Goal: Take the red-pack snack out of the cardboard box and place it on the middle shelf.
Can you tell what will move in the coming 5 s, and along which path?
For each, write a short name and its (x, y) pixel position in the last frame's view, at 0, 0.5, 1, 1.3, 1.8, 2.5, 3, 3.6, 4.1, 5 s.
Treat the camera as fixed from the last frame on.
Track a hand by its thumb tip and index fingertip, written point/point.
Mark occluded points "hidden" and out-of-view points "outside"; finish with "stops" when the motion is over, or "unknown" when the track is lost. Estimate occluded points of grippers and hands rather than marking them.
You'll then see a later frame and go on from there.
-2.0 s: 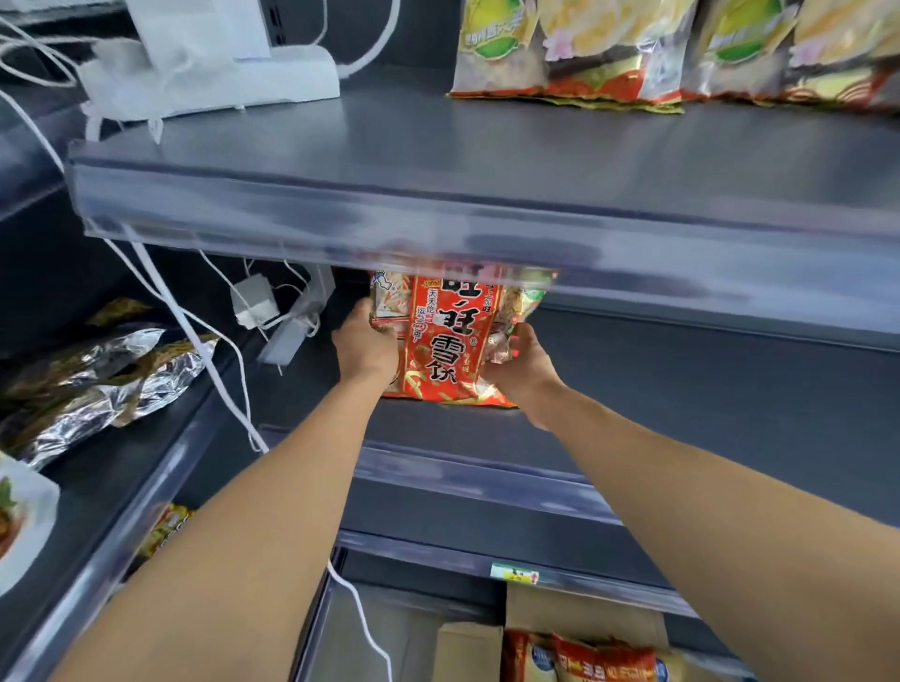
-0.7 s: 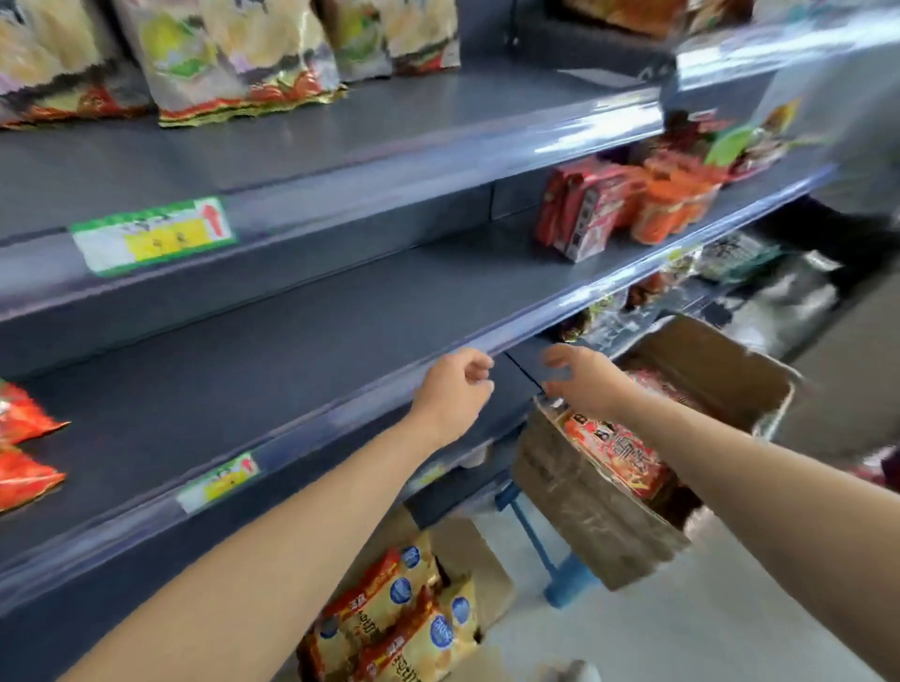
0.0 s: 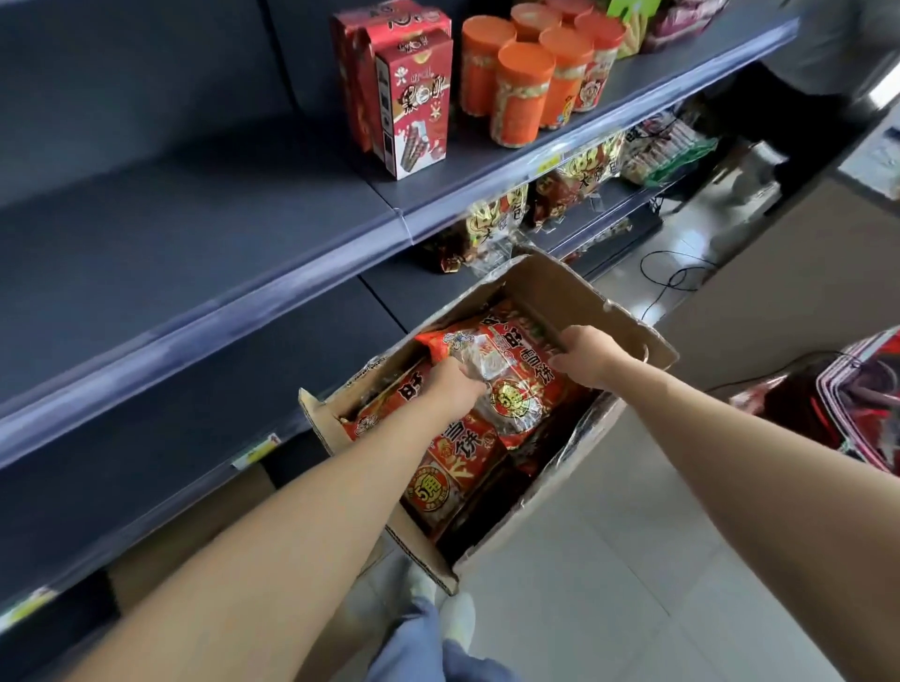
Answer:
red rice cracker bag: (499, 373) (499, 371) (494, 380) (487, 389) (462, 391) (67, 349) outside outside outside outside
left hand: (487, 384)/(473, 376) (489, 372)/(457, 369) (504, 360)/(441, 364) (496, 369)/(437, 368) (475, 385)/(422, 399) outside outside outside outside (43, 394)/(88, 357)
right hand: (553, 358)/(561, 353) (538, 335)/(543, 346) (523, 337)/(525, 352) (514, 342)/(517, 360) (496, 356)/(502, 364) outside/(40, 356) outside outside outside (189, 384)/(183, 338)

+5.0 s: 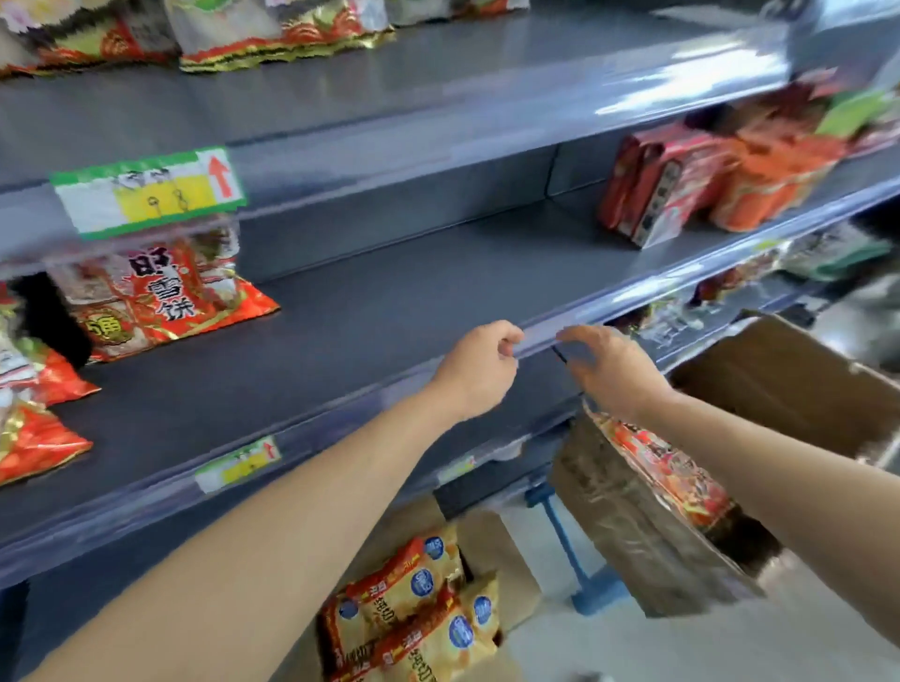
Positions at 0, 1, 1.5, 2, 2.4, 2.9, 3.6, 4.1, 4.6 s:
red rice cracker bag: (668, 471) (668, 456) (693, 442) (804, 393) (685, 351) (264, 349) (134, 321) (94, 325) (46, 335)
left hand: (505, 353)/(519, 335) (642, 473)/(644, 472) (681, 452)/(652, 455) (743, 415)/(689, 392) (576, 377)/(529, 341) (206, 395)/(101, 371) (101, 358)/(47, 332) (78, 353)/(49, 328) (136, 376)/(139, 356)
right hand: (575, 363)/(560, 334) (671, 445)/(677, 409) (690, 439)/(690, 429) (804, 379)/(802, 373) (681, 329)/(693, 304) (331, 315)/(357, 289) (223, 307)/(242, 288) (164, 323)/(219, 279) (205, 347)/(206, 337)

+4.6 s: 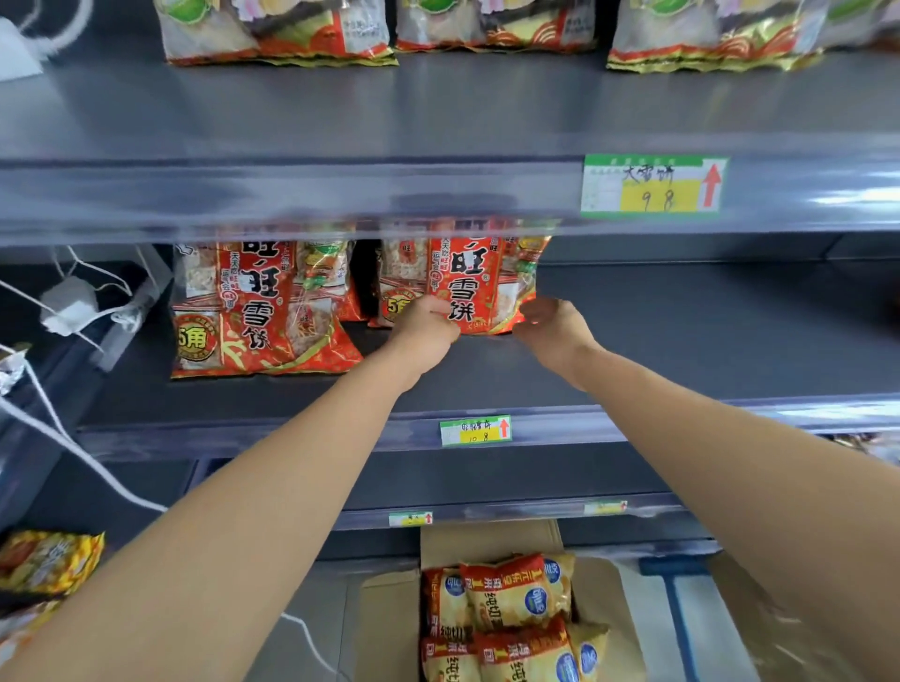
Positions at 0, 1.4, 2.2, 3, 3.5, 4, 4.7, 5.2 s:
red rice cracker bag: (461, 281) hidden hidden hidden (487, 278) stops
red rice cracker bag: hidden outside outside outside outside (729, 320) (606, 264) (604, 264)
left hand: (457, 328)/(454, 310) outside outside outside outside (683, 345)/(649, 299) (576, 258)/(562, 253) (584, 275)/(554, 245)
right hand: (515, 322)/(510, 312) outside outside outside outside (831, 337)/(825, 324) (658, 253)/(666, 251) (669, 261)/(684, 247)

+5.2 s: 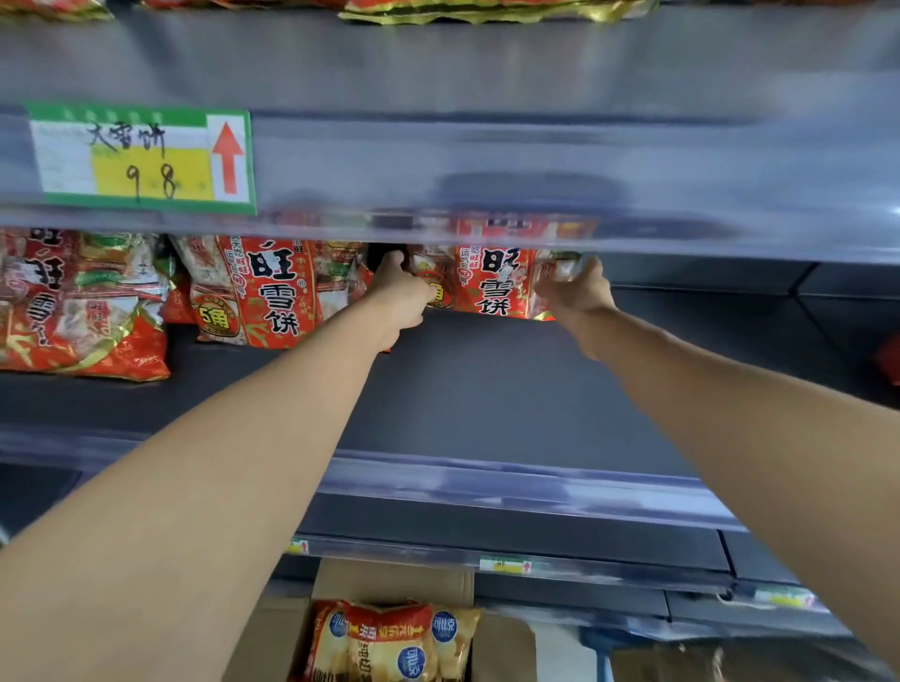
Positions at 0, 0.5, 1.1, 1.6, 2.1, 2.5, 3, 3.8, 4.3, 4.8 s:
red rice cracker bag: (489, 281) (505, 223) stops
red rice cracker bag: outside outside outside outside outside outside outside (589, 446) (483, 323) (470, 323)
left hand: (427, 293)/(406, 255) (549, 456)/(569, 430) outside outside outside outside outside (480, 583)/(459, 497) (419, 358)/(414, 326) (423, 339)/(403, 303)
right hand: (544, 283)/(577, 267) (653, 439)/(651, 404) outside outside outside outside outside (693, 635)/(719, 595) (543, 358)/(558, 330) (538, 344)/(544, 309)

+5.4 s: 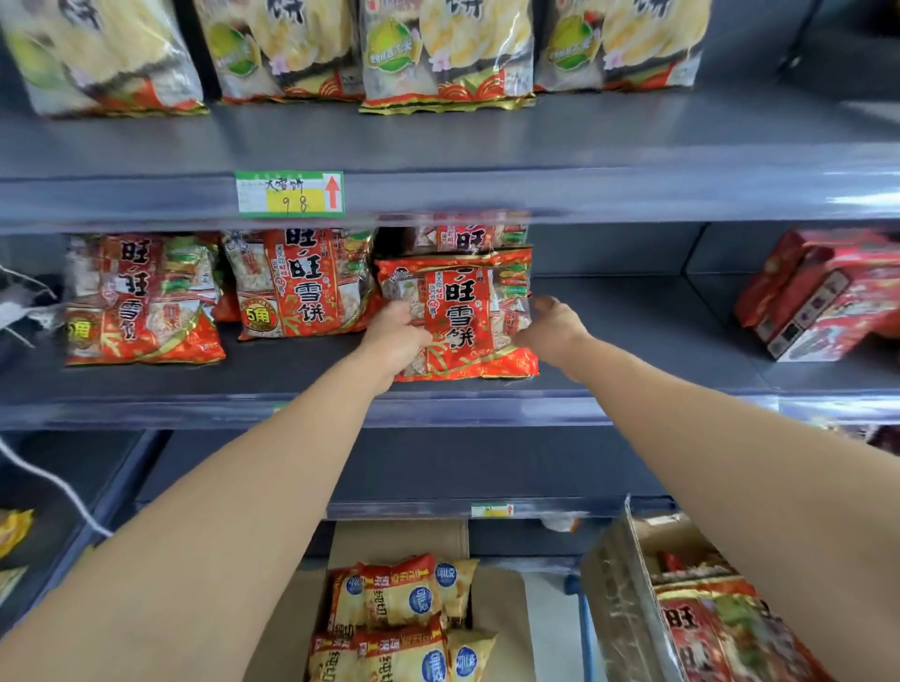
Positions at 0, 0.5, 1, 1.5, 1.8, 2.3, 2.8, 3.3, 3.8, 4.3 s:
red rice cracker bag: (717, 633) (717, 633) (717, 633) (700, 672) (699, 677) (742, 643) (887, 552) (739, 337) (628, 278) (604, 261)
left hand: (427, 340)/(423, 310) (631, 474)/(630, 434) (787, 606)/(785, 592) (661, 623)/(650, 632) (670, 642)/(662, 646) (725, 633)/(656, 595) (856, 559)/(758, 475) (698, 354)/(660, 299) (586, 294)/(566, 247) (560, 271)/(557, 242)
right hand: (514, 337)/(524, 309) (704, 474)/(714, 440) (868, 634)/(859, 624) (758, 645)/(748, 639) (736, 650)/(744, 653) (785, 634)/(786, 625) outside (796, 350)/(822, 318) (654, 273)/(684, 253) (621, 248)/(652, 234)

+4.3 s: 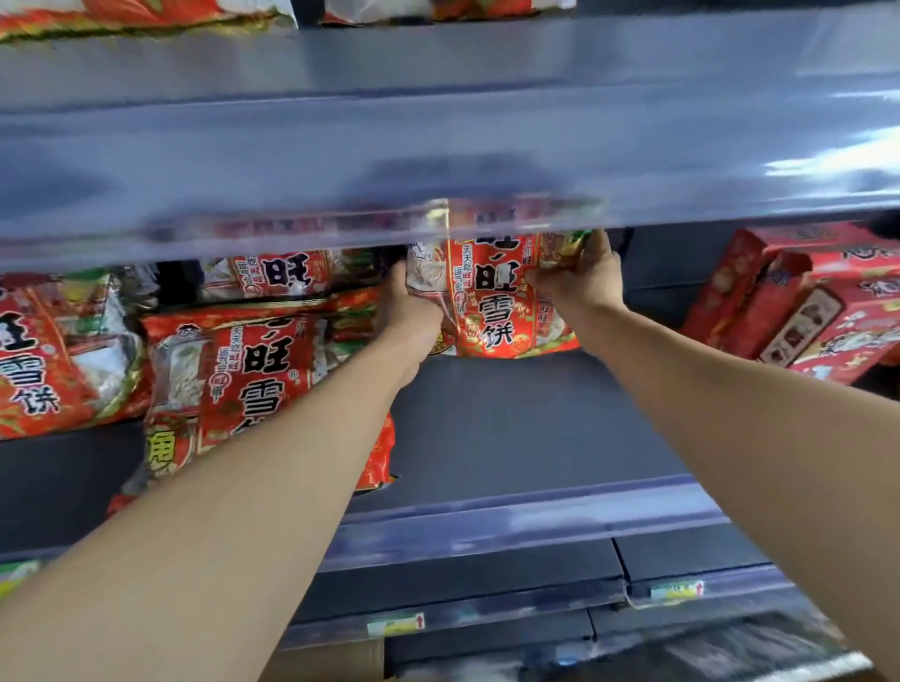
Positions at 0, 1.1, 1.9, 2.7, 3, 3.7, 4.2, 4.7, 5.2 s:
red rice cracker bag: outside outside outside outside outside (636, 430) (539, 346) (518, 325) (500, 320)
left hand: (429, 307)/(424, 264) (735, 643)/(763, 601) outside outside outside (501, 466)/(437, 370) (441, 358)/(409, 314) (430, 340)/(403, 288) (434, 352)/(402, 294)
right hand: (511, 269)/(559, 245) (829, 619)/(797, 570) outside outside outside (687, 439)/(732, 381) (575, 372)/(610, 331) (548, 346)/(583, 300) (536, 352)/(584, 288)

